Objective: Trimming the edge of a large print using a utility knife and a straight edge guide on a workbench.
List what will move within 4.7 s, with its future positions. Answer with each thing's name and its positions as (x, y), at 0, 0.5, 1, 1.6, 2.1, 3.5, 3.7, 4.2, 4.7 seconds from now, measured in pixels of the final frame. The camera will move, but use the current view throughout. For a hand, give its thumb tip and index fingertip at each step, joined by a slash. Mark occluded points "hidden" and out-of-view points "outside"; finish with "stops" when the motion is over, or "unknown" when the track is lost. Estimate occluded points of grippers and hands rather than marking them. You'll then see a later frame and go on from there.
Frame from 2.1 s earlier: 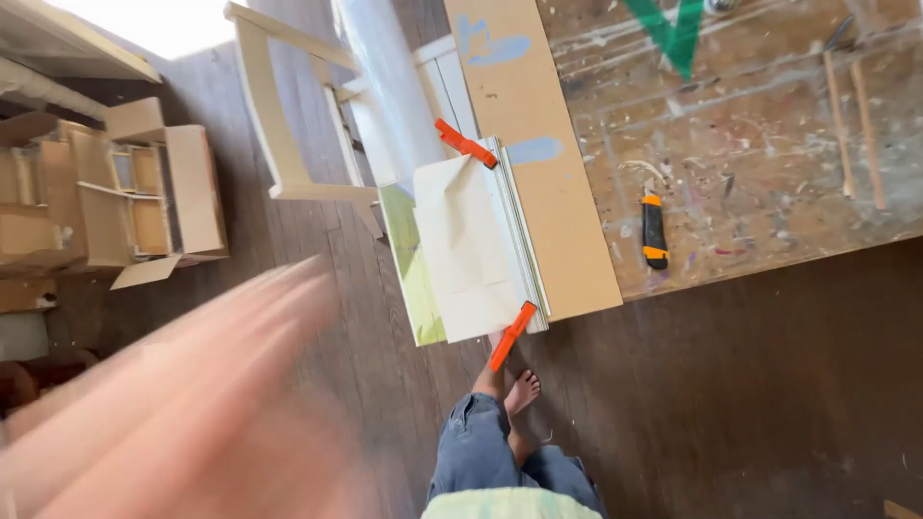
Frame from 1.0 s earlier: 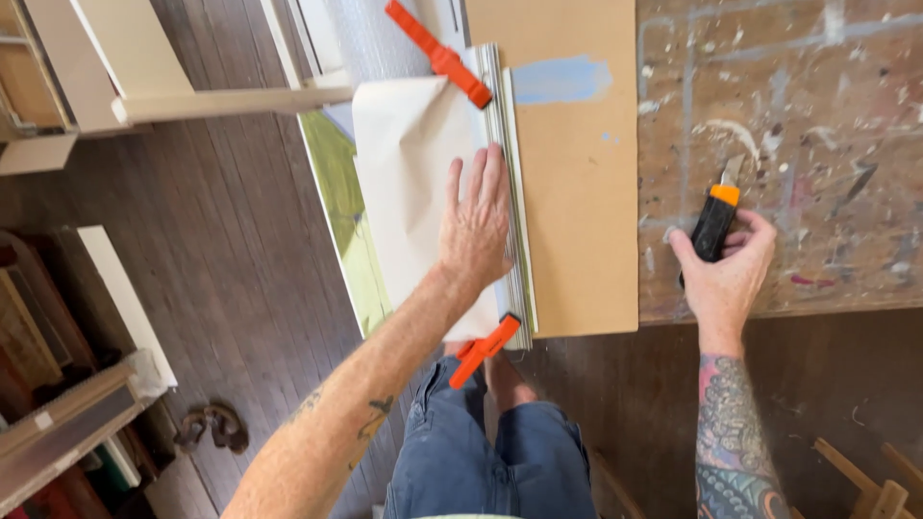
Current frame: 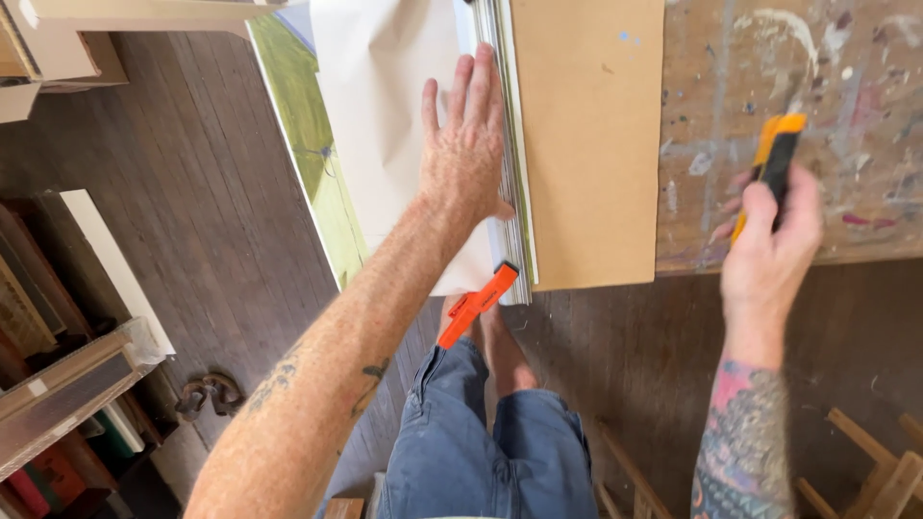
orange and black utility knife: (772, 170) (522, 41) outside outside outside (413, 16) (416, 31) (429, 67) (437, 107)
left hand: (507, 227)/(495, 69) (502, 223)/(493, 68) (498, 217)/(500, 67) (501, 213)/(498, 63) (503, 212)/(495, 65) (497, 209)/(493, 71) (495, 194)/(491, 69) (503, 185)/(488, 56) (490, 167)/(487, 59)
right hand: (750, 189)/(767, 156) (569, 136)/(604, 54) (505, 61)/outside (495, 53)/outside (490, 52)/outside (497, 101)/(495, 1) (499, 112)/(497, 15) (501, 136)/(501, 45) (506, 171)/(504, 85)

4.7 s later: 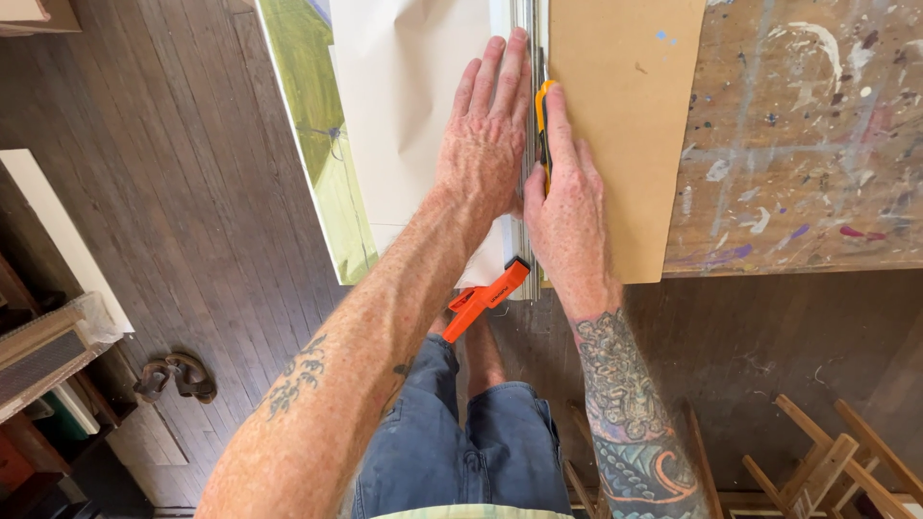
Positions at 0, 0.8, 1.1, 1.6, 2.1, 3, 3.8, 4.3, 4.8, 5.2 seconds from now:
orange and black utility knife: (544, 130) (543, 189) (542, 209) (543, 244) (544, 279) (545, 327) (590, 243) outside outside (538, 3)
left hand: (516, 166)/(526, 54) (519, 213)/(525, 55) stops
right hand: (544, 176)/(555, 89) (540, 225)/(555, 150) (543, 247)/(555, 173) (540, 280)/(556, 215) (543, 312)/(557, 251) (545, 362)/(556, 306) (579, 269)/(603, 204) (545, 45)/outside (540, 45)/outside (539, 53)/outside

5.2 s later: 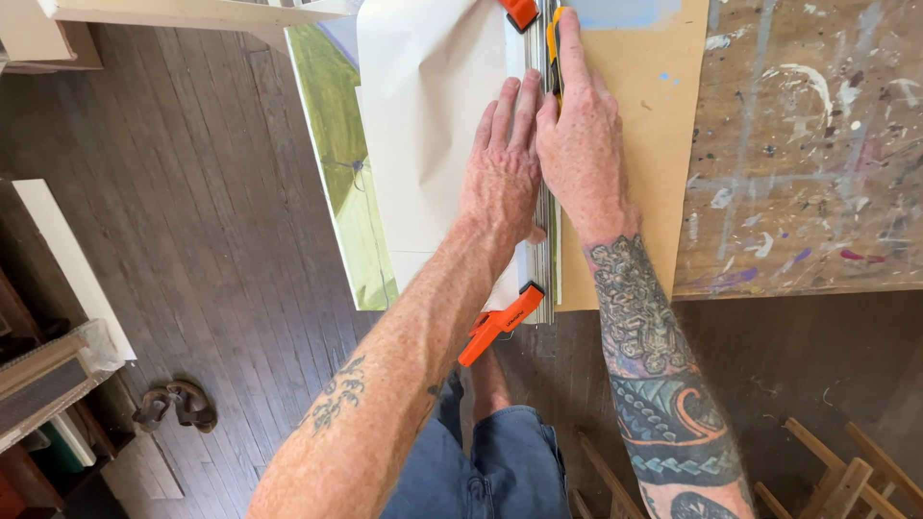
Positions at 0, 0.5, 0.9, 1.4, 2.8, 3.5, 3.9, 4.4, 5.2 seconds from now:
orange and black utility knife: (554, 55) (552, 82) (552, 126) (555, 175) (560, 296) (562, 355) (563, 367) (601, 251) (551, 44)
left hand: (534, 244)/(550, 96) (532, 241)/(547, 106) (530, 232)/(540, 93) (531, 215)/(540, 95) (536, 243)/(538, 94) stops
right hand: (554, 98)/(571, 11) (557, 125)/(569, 39) (554, 168)/(565, 85) (557, 214)/(570, 140) (558, 327)/(572, 266) (558, 385)/(570, 328) (559, 401)/(569, 345) (587, 278)/(612, 214) (550, 89)/(567, 2)

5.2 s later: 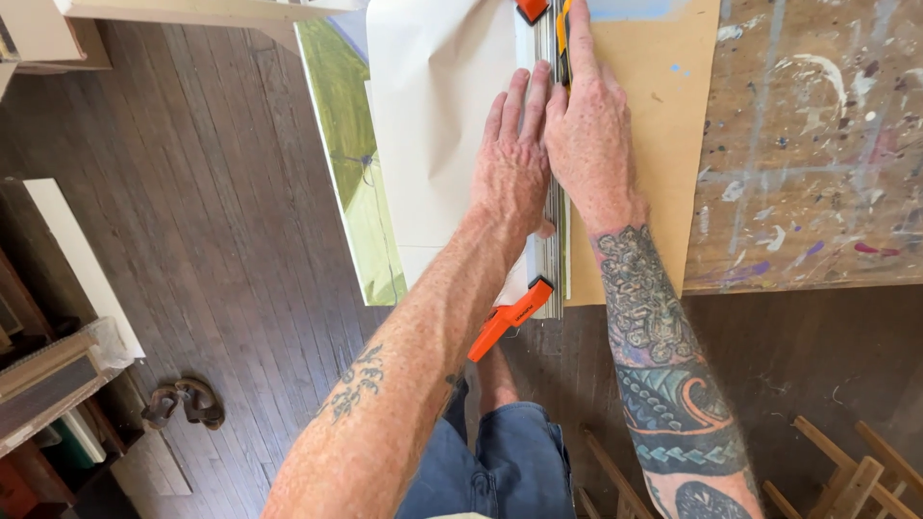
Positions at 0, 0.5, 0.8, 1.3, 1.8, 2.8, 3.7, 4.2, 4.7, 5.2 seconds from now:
orange and black utility knife: (564, 43) (565, 90) (567, 145) (573, 225) (573, 295) (572, 365) (567, 43) (567, 47) (569, 113) (572, 198)
right hand: (562, 88)/(580, 2) (568, 134)/(578, 50) (567, 185)/(582, 106) (573, 263)/(586, 192) (571, 330)/(583, 267) (570, 400)/(580, 343) (566, 86)/outside (563, 91)/(580, 6) (570, 157)/(580, 75) (573, 236)/(585, 166)

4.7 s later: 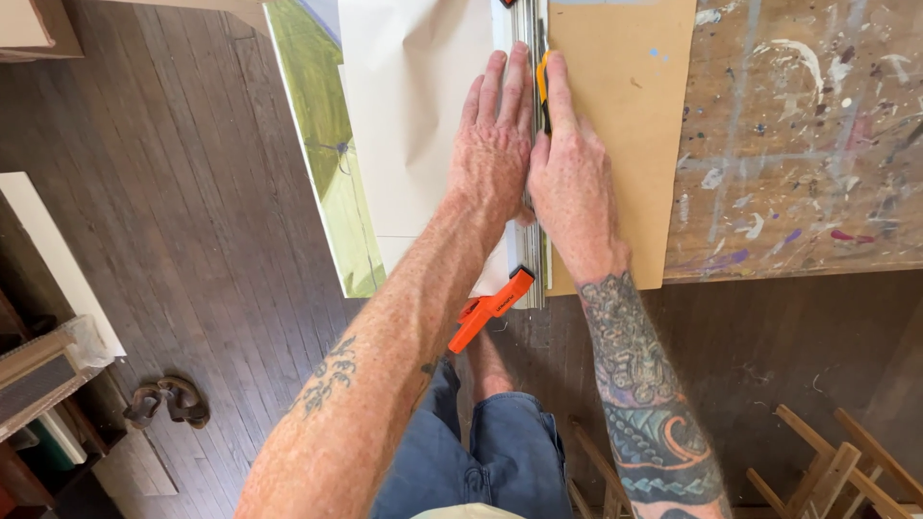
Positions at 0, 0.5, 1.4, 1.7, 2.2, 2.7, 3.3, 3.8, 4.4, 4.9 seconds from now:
orange and black utility knife: (544, 94) (548, 182) (551, 314) (553, 345) (591, 306) (554, 31) (536, 16) (534, 23) (529, 26) (539, 80)
right hand: (546, 139)/(554, 54) (549, 221)/(561, 149) (547, 348)/(560, 290) (550, 382)/(559, 325) (575, 326)/(600, 263) (548, 71)/outside (529, 54)/outside (537, 69)/outside (531, 71)/outside (540, 126)/(549, 40)

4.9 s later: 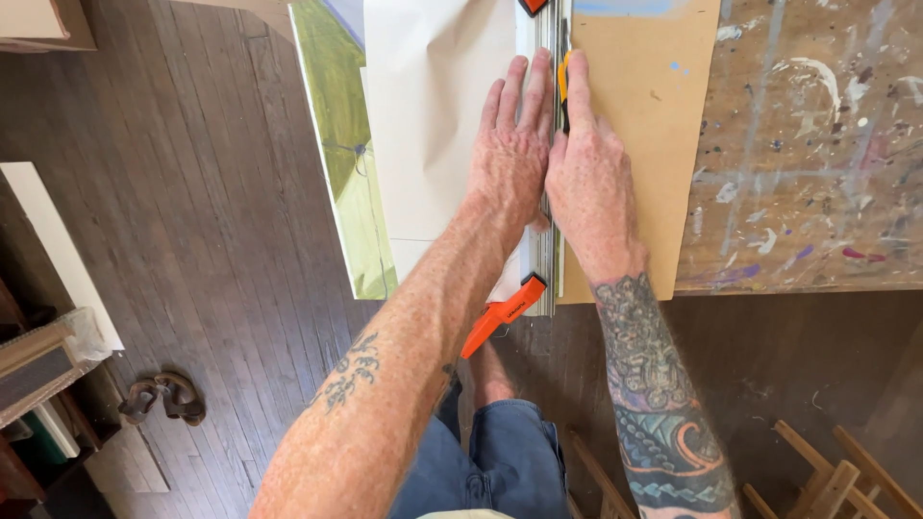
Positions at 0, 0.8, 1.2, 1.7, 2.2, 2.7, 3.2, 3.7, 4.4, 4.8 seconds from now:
orange and black utility knife: (564, 92) (565, 220) (565, 282) (562, 347) (597, 389) (619, 164) (572, 27) (568, 25) (564, 76) (569, 129)
left hand: (530, 224)/(550, 75) (538, 232)/(553, 74) (537, 237)/(551, 74) (539, 238)/(546, 76) (540, 237)/(549, 91) (526, 219)/(551, 127) (539, 190)/(560, 120) (544, 183)/(564, 114) (555, 173)/(559, 113) (549, 176)/(553, 114)
right hand: (563, 138)/(576, 54) (565, 261)/(580, 192) (561, 317)/(577, 255) (556, 383)/(571, 325) (582, 407)/(610, 352) (605, 188)/(641, 106) (569, 72)/outside (570, 79)/outside (565, 111)/(580, 30) (569, 166)/(585, 89)

